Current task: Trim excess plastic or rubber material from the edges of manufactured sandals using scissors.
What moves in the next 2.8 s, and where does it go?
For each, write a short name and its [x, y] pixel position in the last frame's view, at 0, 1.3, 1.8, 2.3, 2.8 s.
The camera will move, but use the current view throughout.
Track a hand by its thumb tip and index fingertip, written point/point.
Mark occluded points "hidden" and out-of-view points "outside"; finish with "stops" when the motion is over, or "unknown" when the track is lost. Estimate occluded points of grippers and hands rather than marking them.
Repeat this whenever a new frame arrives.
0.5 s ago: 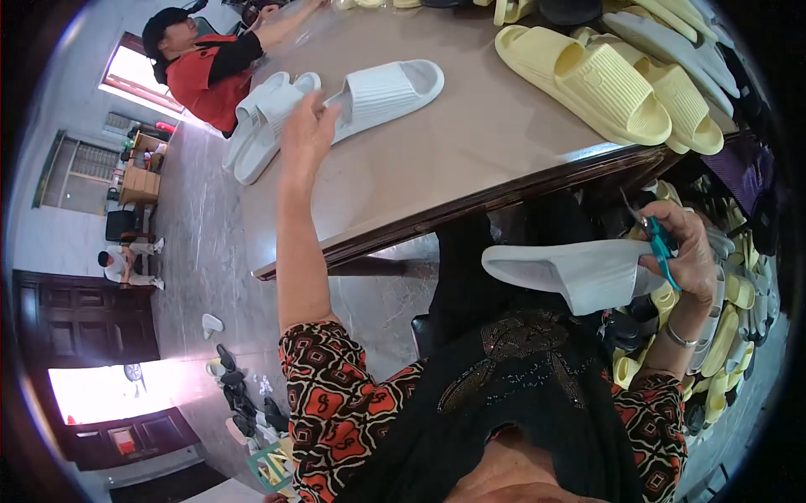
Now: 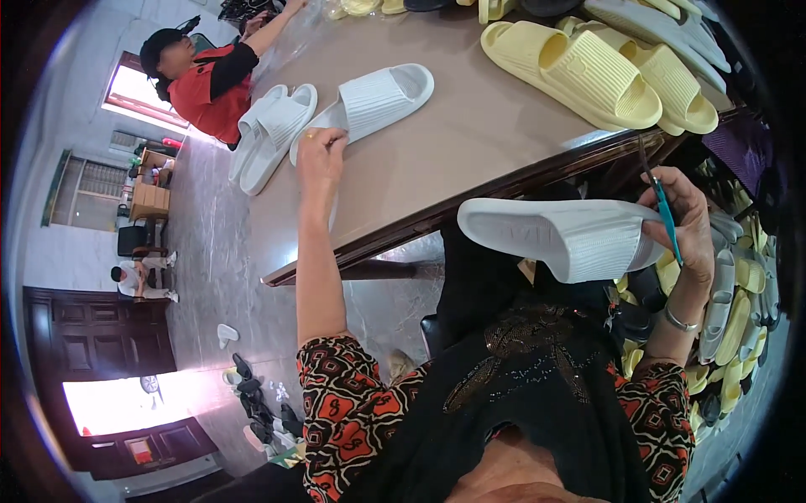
white ribbed slide sandal: [365, 109] [373, 95] [442, 131] [410, 132] [405, 150]
white ribbed slide sandal: [564, 236] [568, 239] [572, 205] [532, 152] [472, 161]
teal-handled scissors: [660, 205] [673, 206] [679, 188] [633, 120] [540, 123]
left hand: [342, 140]/[337, 132] [347, 86]/[369, 64] [394, 88]/[380, 83] [324, 99]/[363, 97] [326, 100]/[358, 101]
right hand: [643, 232]/[646, 176] [657, 232]/[657, 182] [662, 206]/[661, 166] [617, 138]/[615, 106] [527, 142]/[534, 112]

